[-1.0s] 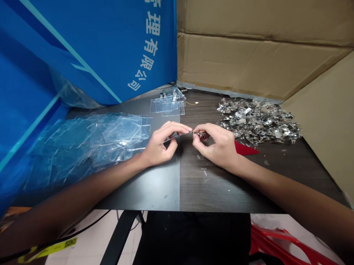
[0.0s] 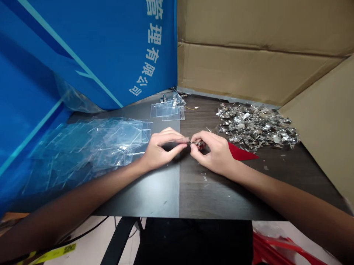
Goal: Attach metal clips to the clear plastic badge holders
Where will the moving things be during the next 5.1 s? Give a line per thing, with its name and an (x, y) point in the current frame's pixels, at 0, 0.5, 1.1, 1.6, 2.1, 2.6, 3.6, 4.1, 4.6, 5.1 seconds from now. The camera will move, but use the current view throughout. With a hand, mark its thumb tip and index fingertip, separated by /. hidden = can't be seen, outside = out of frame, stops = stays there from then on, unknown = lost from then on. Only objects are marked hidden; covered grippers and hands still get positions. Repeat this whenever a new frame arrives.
clear plastic badge holder: (176, 146) (177, 137) (168, 100) (171, 106) (168, 109) stops
metal badge clip: (196, 144) (195, 132) (176, 97) (174, 98) (170, 98) stops
clear plastic badge holder: hidden hidden hidden hidden hidden (139, 132) (140, 134) (133, 135) (137, 123) (183, 128)
left hand: (187, 144)/(188, 144) (178, 127)/(182, 129) (167, 97)/(172, 97) (176, 114)/(173, 104) (143, 133)/(140, 123) (143, 135)/(144, 127) (145, 140)/(142, 126) (132, 144)/(137, 127) (138, 124)/(138, 124) (184, 131)/(170, 128)
right hand: (195, 144)/(192, 146) (192, 134)/(193, 132) (197, 132)/(196, 130) (200, 132)/(196, 132) (230, 112)/(227, 110) (232, 117)/(230, 118) (242, 109)/(232, 111) (253, 99)/(244, 86) (239, 103)/(225, 90) (192, 139)/(189, 139)

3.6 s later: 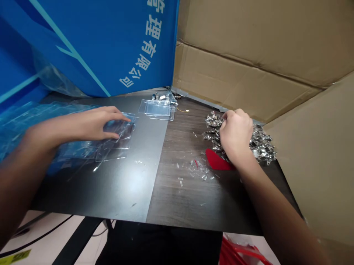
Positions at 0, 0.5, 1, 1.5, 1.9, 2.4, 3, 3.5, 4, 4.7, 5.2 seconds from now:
clear plastic badge holder: (123, 129) (115, 129) (119, 117) (166, 130) (163, 146) (165, 146) (159, 142) (157, 142) (157, 144) (159, 145) (158, 147)
metal badge clip: hidden hidden (220, 109) hidden hidden hidden hidden (177, 143) (176, 145) (171, 146) (169, 148)
left hand: (127, 136)/(128, 121) (112, 138)/(122, 122) (119, 118)/(121, 118) (166, 134)/(153, 128) (153, 123)/(164, 128) (174, 150)/(170, 133) (166, 141)/(164, 124) (164, 141)/(157, 130) (166, 144)/(158, 132) (165, 143)/(163, 130) (161, 145)/(166, 129)
right hand: (229, 121)/(220, 121) (239, 113)/(233, 99) (225, 115)/(214, 99) (174, 143)/(171, 142) (180, 143)/(171, 145) (175, 145)/(169, 146) (180, 143)/(170, 124) (178, 143)/(177, 145) (172, 144)/(168, 142) (172, 146)/(167, 148) (169, 148)/(165, 151)

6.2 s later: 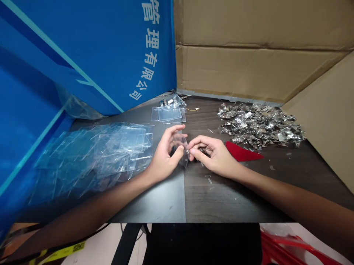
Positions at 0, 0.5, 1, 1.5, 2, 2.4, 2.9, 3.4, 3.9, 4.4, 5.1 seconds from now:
clear plastic badge holder: (180, 149) (179, 149) (179, 148) (176, 143) (176, 142) (175, 141) (176, 144) (179, 147) (178, 142) (176, 142) (176, 145)
metal badge clip: (192, 151) (191, 150) (191, 148) (193, 147) (191, 146) (191, 146) (193, 148) (193, 147) (192, 145) (195, 142) (192, 139)
left hand: (184, 144)/(184, 128) (182, 142)/(182, 128) (184, 144)/(180, 128) (184, 141)/(180, 125) (188, 142)/(176, 123) (185, 141)/(173, 124) (187, 143)/(173, 126) (195, 152)/(172, 127) (188, 147)/(171, 124) (189, 146)/(177, 133) (188, 144)/(185, 146)
right hand: (190, 151)/(189, 152) (189, 152)/(189, 154) (186, 152)/(189, 151) (191, 151)/(183, 151) (188, 151)/(186, 146) (189, 151)/(185, 146) (187, 155)/(187, 149) (194, 147)/(191, 151) (192, 146)/(189, 146) (193, 146)/(189, 143) (192, 148)/(192, 147)

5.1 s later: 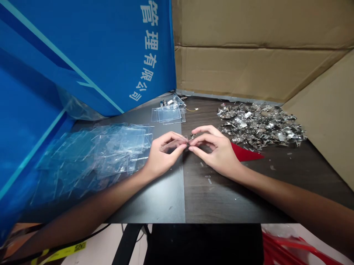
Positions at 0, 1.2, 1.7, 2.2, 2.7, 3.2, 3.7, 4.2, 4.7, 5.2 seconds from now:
clear plastic badge holder: (176, 145) (170, 134) (168, 99) (172, 105) stops
metal badge clip: (192, 139) (182, 138) (179, 99) (181, 101) hidden hidden hidden hidden hidden hidden
clear plastic badge holder: hidden hidden hidden hidden (139, 135) (138, 133) (176, 133) (178, 140) (176, 142) (175, 149)
metal badge clip: hidden hidden hidden hidden hidden hidden hidden hidden (249, 103) (200, 136)
left hand: (188, 145)/(185, 146) (181, 133)/(170, 131) (178, 99)/(168, 98) (167, 93)/(153, 83) (140, 142)/(137, 131) (136, 136)/(137, 125) (172, 136)/(157, 130) (188, 147)/(175, 144) (180, 154)/(180, 142) (179, 152)/(177, 147)
right hand: (192, 148)/(191, 147) (199, 137)/(198, 139) (201, 136)/(199, 137) (210, 127)/(207, 126) (238, 115)/(235, 117) (243, 113)/(239, 113) (246, 114)/(246, 107) (253, 112)/(248, 107) (246, 101)/(238, 100) (198, 139)/(198, 136)

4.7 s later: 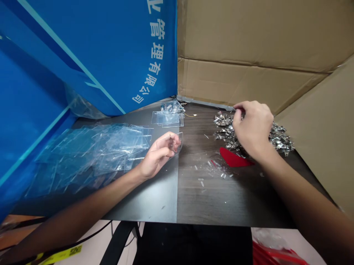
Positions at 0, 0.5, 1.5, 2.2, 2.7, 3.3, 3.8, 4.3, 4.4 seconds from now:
clear plastic badge holder: (173, 144) (172, 151) (185, 149) (181, 145) (171, 143) (171, 143) (177, 150) stops
metal badge clip: (242, 113) (195, 141) (203, 150) (200, 155) (189, 148) (189, 152) (185, 152) stops
left hand: (175, 156)/(176, 145) (175, 154)/(174, 148) (184, 172)/(188, 163) (180, 152)/(178, 132) (178, 146)/(172, 133) (173, 148)/(172, 134) (180, 151)/(171, 135) (183, 150)/(172, 133) (182, 150)/(172, 132)
right hand: (240, 111)/(233, 110) (194, 142)/(194, 140) (191, 150)/(196, 154) (187, 155)/(187, 156) (190, 146)/(181, 150) (182, 156)/(182, 153) (183, 154)/(184, 151) stops

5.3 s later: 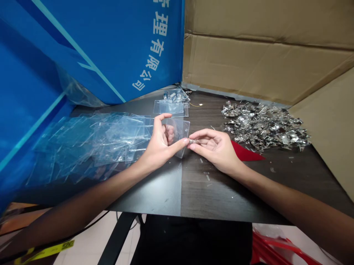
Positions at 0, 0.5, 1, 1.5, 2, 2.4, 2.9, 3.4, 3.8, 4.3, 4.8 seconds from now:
clear plastic badge holder: (177, 137) (179, 137) (181, 137) (178, 131) (160, 92) (173, 98) stops
metal badge clip: (194, 141) (195, 142) (198, 141) (196, 133) (175, 97) (184, 96) (184, 96) hidden hidden hidden hidden
clear plastic badge holder: hidden hidden hidden hidden hidden hidden hidden (141, 130) (141, 130) (139, 132) (158, 133)
left hand: (192, 142)/(172, 118) (190, 141)/(171, 117) (187, 144)/(174, 116) (177, 129)/(174, 126) (158, 96)/(153, 81) (167, 95)/(167, 96) (160, 118)/(158, 113) (150, 132)/(152, 124) (140, 137)/(145, 125) (140, 138)/(146, 126) (154, 126)/(149, 125)
right hand: (187, 149)/(190, 140) (189, 146)/(192, 143) (195, 144)/(205, 144) (196, 134)/(199, 131) (203, 131)/(202, 129) (203, 132)/(203, 131) (221, 120)/(216, 118) (237, 116)/(239, 115) (238, 116)/(241, 117) (239, 116)/(242, 113) (238, 113)/(238, 113)

